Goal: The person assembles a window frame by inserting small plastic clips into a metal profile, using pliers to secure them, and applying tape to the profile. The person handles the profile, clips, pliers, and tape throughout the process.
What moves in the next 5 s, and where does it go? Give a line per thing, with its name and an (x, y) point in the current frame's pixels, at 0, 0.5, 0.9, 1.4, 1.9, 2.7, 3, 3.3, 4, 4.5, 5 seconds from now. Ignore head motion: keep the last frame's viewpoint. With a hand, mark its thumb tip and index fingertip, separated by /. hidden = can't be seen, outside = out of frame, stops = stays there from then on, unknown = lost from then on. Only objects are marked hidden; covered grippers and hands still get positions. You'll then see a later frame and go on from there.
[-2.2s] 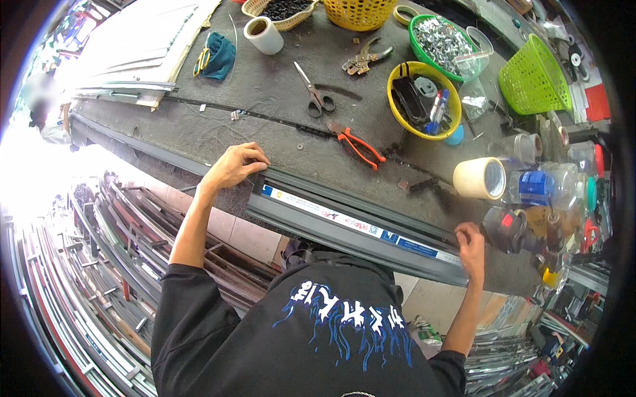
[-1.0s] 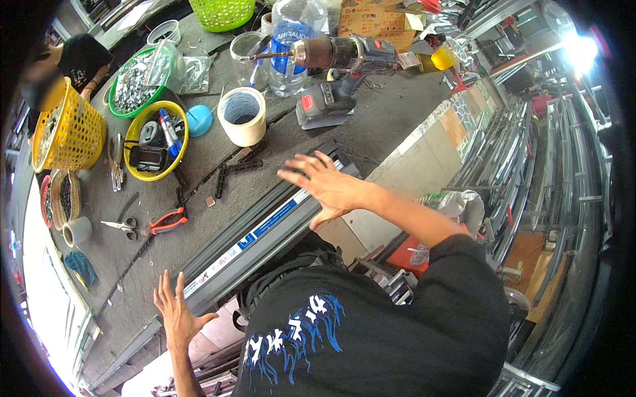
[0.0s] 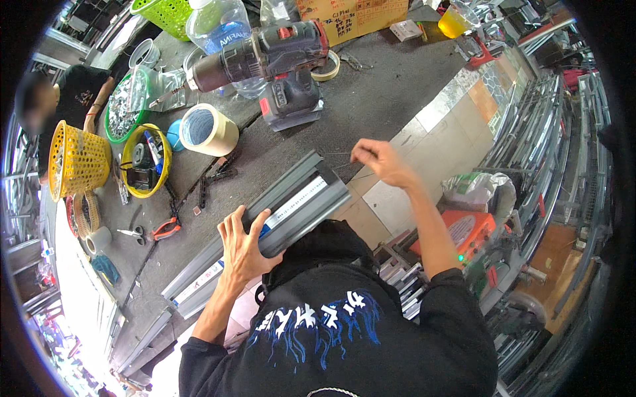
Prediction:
grey aluminium profile bundle with label: (258, 228) (252, 238) (239, 230) (216, 243) (251, 241) (246, 247) (258, 262) (251, 250) (256, 251) (254, 244) (254, 238)
thin grey cord: (340, 162) (346, 180) (342, 180) (338, 170) (333, 183) (325, 210) (318, 194) (328, 213) (328, 200) (325, 196) (320, 189)
left hand: (276, 251)/(265, 208) (270, 260)/(253, 228) (259, 251)/(237, 223) (232, 264)/(205, 247) (266, 257)/(250, 237) (261, 267)/(242, 251) (271, 280)/(255, 263) (268, 272)/(251, 255) (275, 270)/(260, 253) (280, 261)/(260, 244) (282, 245)/(264, 221)
right hand: (354, 154)/(355, 160) (383, 184)/(390, 184) (390, 213)/(387, 219) (367, 177)/(366, 184) (333, 216)/(332, 209) (344, 249)/(343, 246) (297, 167)/(295, 167) (361, 260)/(357, 252) (354, 238)/(356, 229) (334, 217)/(332, 216) (335, 208)/(333, 217)

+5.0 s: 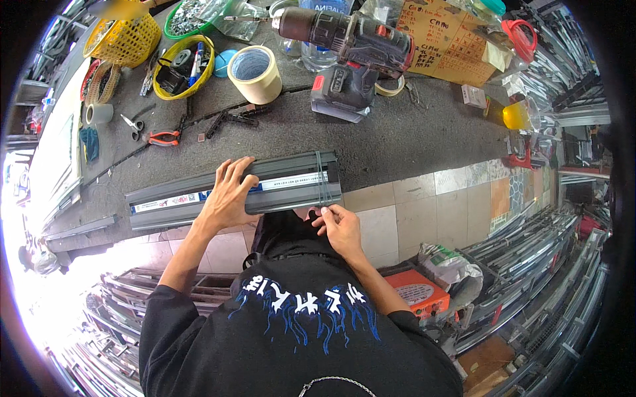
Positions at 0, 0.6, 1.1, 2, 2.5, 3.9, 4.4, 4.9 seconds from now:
grey aluminium profile bundle with label: (237, 192) (220, 201) stops
roll of clear stretch film: (99, 114) (99, 114) (103, 114) (112, 147) (144, 143) (145, 153) (127, 164) (128, 158)
left hand: (257, 212)/(255, 181) (194, 170)/(175, 154) (108, 108)/(95, 119) (94, 153)/(133, 114) (134, 132)/(164, 118) (130, 134)/(160, 127) (104, 160)/(133, 124) (110, 165)/(127, 138)
right hand: (323, 208)/(316, 214) (336, 207)/(333, 213) (306, 230)/(318, 228) (116, 156)/(132, 122) (154, 129)/(160, 125) (146, 163)/(159, 146) (139, 167)/(155, 132) (152, 177)/(152, 142)

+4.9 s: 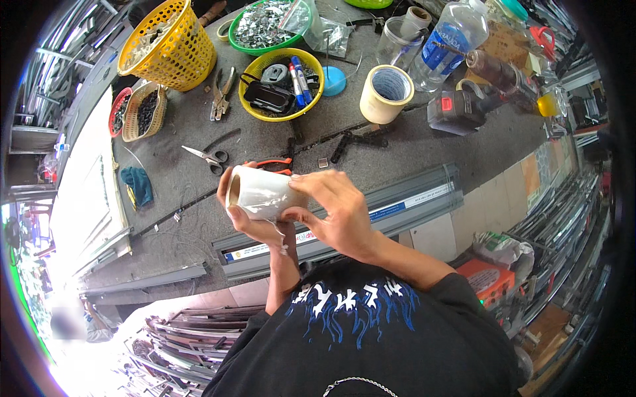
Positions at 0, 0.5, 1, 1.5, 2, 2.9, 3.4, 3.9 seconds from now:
roll of clear stretch film: (266, 195) (260, 191) (262, 194) (264, 198) (264, 200) (389, 221) (466, 192) (441, 186)
left hand: (224, 208)/(229, 170) (208, 211)/(220, 168) (212, 216)/(224, 166) (220, 218)/(224, 176) (219, 221)/(225, 170) (380, 205)/(378, 194) (438, 218)/(432, 210) (448, 243)/(442, 231)
right hand: (292, 215)/(294, 171) (279, 209)/(288, 163) (278, 219)/(286, 158) (279, 214)/(275, 182) (290, 210)/(296, 191) (404, 166)/(395, 178) (471, 208)/(467, 154) (457, 195)/(426, 173)

